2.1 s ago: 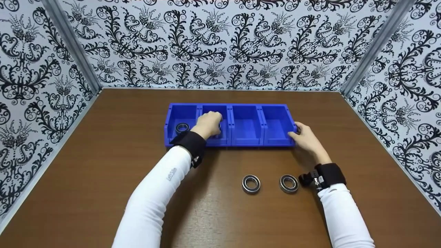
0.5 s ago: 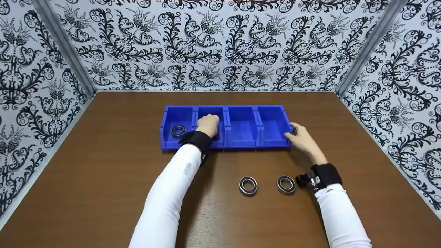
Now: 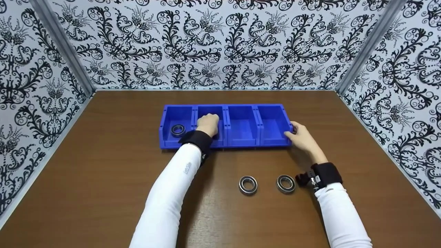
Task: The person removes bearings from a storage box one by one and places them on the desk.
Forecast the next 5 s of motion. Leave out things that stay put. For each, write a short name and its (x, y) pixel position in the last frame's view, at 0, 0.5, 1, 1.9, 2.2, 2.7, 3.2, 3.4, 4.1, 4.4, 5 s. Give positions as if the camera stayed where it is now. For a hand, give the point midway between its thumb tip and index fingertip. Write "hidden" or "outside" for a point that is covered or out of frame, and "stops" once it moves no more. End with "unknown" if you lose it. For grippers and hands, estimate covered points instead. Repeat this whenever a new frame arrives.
left hand: (216, 127) (216, 127) (215, 128) (216, 127) (215, 126) (215, 123) (215, 120) (215, 120) (216, 117) stops

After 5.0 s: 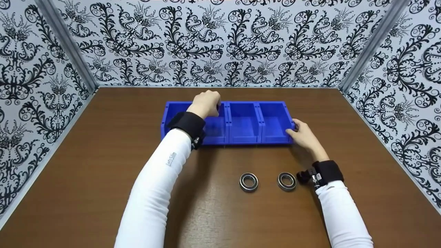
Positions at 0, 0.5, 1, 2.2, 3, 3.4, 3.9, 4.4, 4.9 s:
black and silver ball bearing: (218, 107) (218, 107) (219, 108) (215, 115) (214, 123) (214, 128) (214, 134) (214, 141) (215, 148)
left hand: (218, 112) (219, 113) (219, 114) (218, 120) (218, 129) (219, 134) (218, 140) (219, 147) (218, 156)

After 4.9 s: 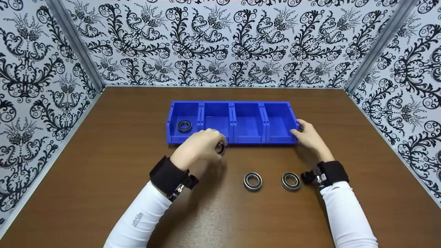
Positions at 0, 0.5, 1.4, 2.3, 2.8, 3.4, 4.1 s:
black and silver ball bearing: (219, 147) (220, 155) (220, 165) (221, 175) (221, 177) stops
left hand: (222, 155) (223, 160) (222, 171) (223, 181) (223, 185) stops

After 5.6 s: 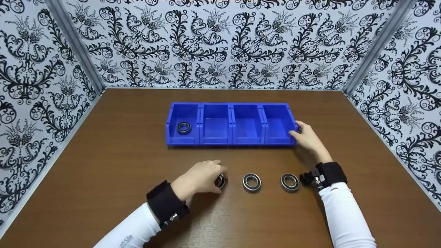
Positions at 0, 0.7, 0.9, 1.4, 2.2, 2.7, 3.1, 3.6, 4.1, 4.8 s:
left hand: (222, 187) (219, 178) (218, 173) (207, 159) (199, 145) (197, 136) (192, 132) stops

